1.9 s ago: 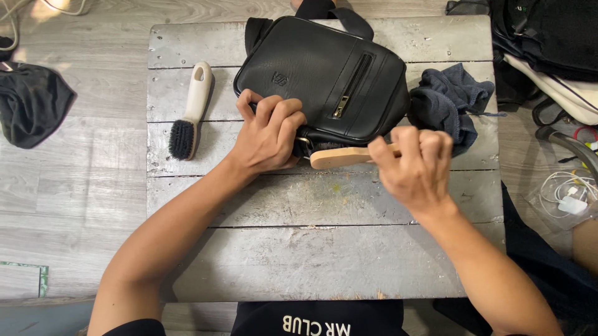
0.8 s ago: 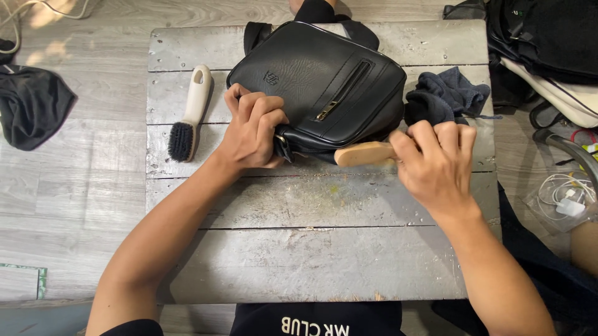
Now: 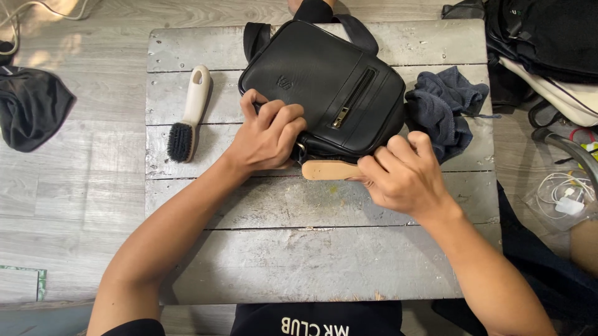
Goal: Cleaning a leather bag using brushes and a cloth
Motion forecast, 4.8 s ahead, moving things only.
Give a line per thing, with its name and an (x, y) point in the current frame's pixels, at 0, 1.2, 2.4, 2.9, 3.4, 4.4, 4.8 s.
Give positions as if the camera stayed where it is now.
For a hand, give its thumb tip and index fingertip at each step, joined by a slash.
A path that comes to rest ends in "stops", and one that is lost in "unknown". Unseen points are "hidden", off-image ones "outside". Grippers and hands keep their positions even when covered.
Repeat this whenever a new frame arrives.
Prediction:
small wooden brush: (348, 171) (442, 114) (325, 209) (331, 224) stops
dark blue-grey cloth: (445, 110) (445, 110) (445, 110) (445, 110) (370, 164) (365, 148) (364, 152)
left hand: (289, 129)/(302, 122) (297, 138)/(285, 112) (303, 132)/(298, 110) (306, 131)/(300, 112) (299, 131)/(307, 119) (296, 128)/(310, 116) (297, 124)/(309, 121)
right hand: (365, 154)/(378, 162) (447, 94)/(448, 106) (330, 210)/(337, 201) (436, 104)/(458, 88) (374, 169)/(376, 171) (374, 175)/(355, 155) (373, 172)/(351, 160)

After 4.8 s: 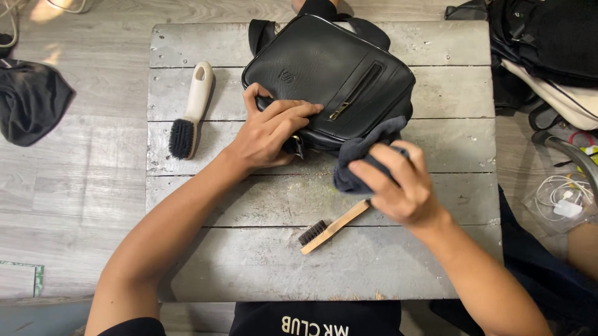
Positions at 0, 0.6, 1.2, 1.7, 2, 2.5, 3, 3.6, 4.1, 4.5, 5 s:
black leather bag: (329, 81) (321, 87) (320, 87) (318, 87) (321, 88) (320, 80) (314, 81) (310, 83) (320, 87) (325, 92) (333, 88)
dark blue-grey cloth: (367, 154) (422, 116) (406, 124) (356, 146) (382, 132) (360, 149) (376, 137) (385, 131) (397, 126) (378, 149) (359, 173)
left hand: (299, 126)/(311, 123) (301, 166)/(301, 129) (332, 161)/(327, 155) (332, 152)/(313, 144) (330, 154)/(310, 142) (320, 158)/(304, 143) (334, 150)/(312, 139) (352, 147)/(320, 131) (333, 157)/(313, 148) (325, 164)/(307, 153) (328, 165)/(310, 151)
right hand: (374, 174)/(352, 161) (440, 116)/(424, 93) (413, 119)/(409, 102) (362, 162)/(345, 153) (381, 135)/(373, 129) (363, 167)/(343, 165) (368, 145)/(364, 146) (381, 132)/(382, 130) (393, 133)/(388, 131) (375, 170)/(369, 151) (362, 202)/(348, 179)

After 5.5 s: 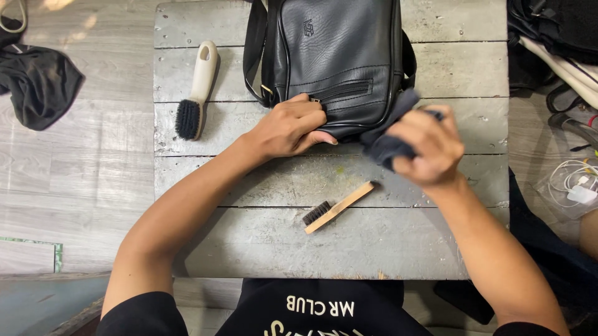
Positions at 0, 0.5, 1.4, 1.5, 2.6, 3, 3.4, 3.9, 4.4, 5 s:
black leather bag: (338, 61) (340, 60) (343, 77) (343, 77) (333, 81) (347, 90) (356, 86) stops
small wooden brush: (338, 207) (338, 207) (338, 207) (338, 207) (346, 184) (387, 131) (326, 166) (350, 124) (381, 98) (402, 100)
dark blue-grey cloth: (391, 133) (371, 146) (446, 91) (441, 84) (451, 82) stops
left hand: (334, 143)/(316, 131) (334, 144)/(316, 130) (349, 158)/(326, 136) (357, 168)/(336, 137) (252, 106)/(286, 117) (284, 105)/(271, 102) (309, 93)/(320, 63) (309, 94)/(315, 61) (311, 95)/(316, 60) (302, 86)/(303, 53)
right hand: (389, 157)/(385, 125) (366, 182)/(356, 153) (464, 83)/(463, 64) (449, 89)/(444, 61) (354, 186)/(359, 180) (375, 136)/(389, 118) (342, 159)/(335, 137) (361, 121)/(359, 105) (383, 107)/(389, 75) (420, 102)/(407, 83)

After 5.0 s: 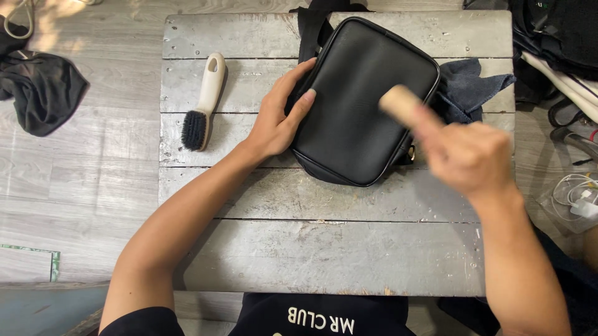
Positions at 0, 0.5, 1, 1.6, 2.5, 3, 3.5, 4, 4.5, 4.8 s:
small wooden brush: (409, 112) (378, 159) (406, 125) (385, 156) (407, 76) (331, 126) (347, 67) (341, 70) (316, 141) (340, 92)
left hand: (312, 95)/(313, 63) (311, 92)/(314, 62) (312, 93)/(315, 62) (311, 92)/(314, 62) (302, 85)/(311, 58) (298, 82)/(311, 58) (287, 75)/(312, 58) (279, 71)/(315, 61) (282, 72)/(317, 61) (304, 89)/(309, 64)
right hand: (426, 115)/(415, 96) (396, 165)/(379, 159) (421, 130)/(405, 118) (412, 167)/(391, 161) (411, 92)/(406, 64) (345, 139)/(333, 125) (367, 76)/(345, 53) (356, 78)/(338, 51) (335, 130)/(305, 121) (359, 102)/(336, 82)

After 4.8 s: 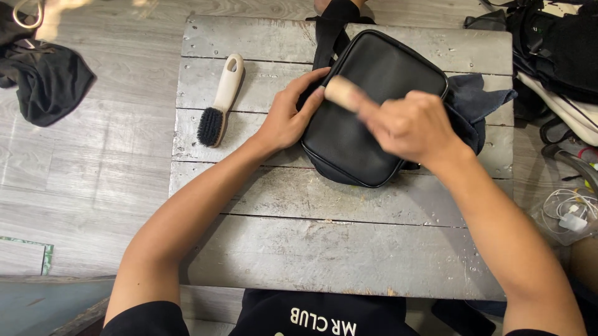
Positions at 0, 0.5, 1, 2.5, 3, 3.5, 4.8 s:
small wooden brush: (353, 100) (392, 76) (389, 99) (391, 148) (364, 167) (395, 61) (369, 157)
right hand: (370, 111)/(351, 90) (398, 78)/(392, 53) (395, 104)/(393, 77) (401, 156)/(390, 133) (374, 167)/(365, 158) (404, 80)/(392, 53) (384, 167)/(372, 153)

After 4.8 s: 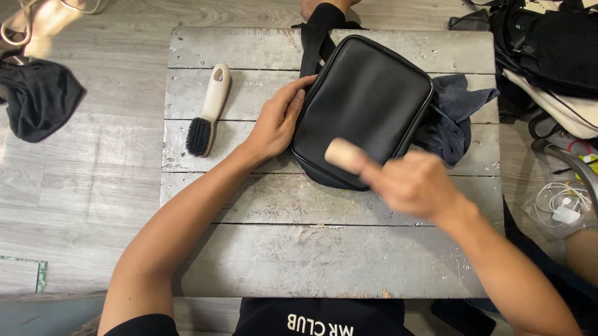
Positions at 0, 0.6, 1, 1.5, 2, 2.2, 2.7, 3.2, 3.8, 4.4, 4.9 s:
small wooden brush: (355, 161) (396, 156) (380, 173) (409, 130) (437, 92) (435, 80) (414, 62) (397, 51) (372, 27) (346, 43) (324, 66)
right hand: (370, 171)/(358, 157) (406, 163)/(395, 157) (400, 181)/(386, 178) (422, 137)/(415, 126) (446, 97)/(438, 84) (444, 85)/(439, 72) (424, 70)/(420, 59) (406, 54)/(405, 39) (382, 34)/(378, 17) (353, 46)/(347, 33) (337, 68)/(326, 58)

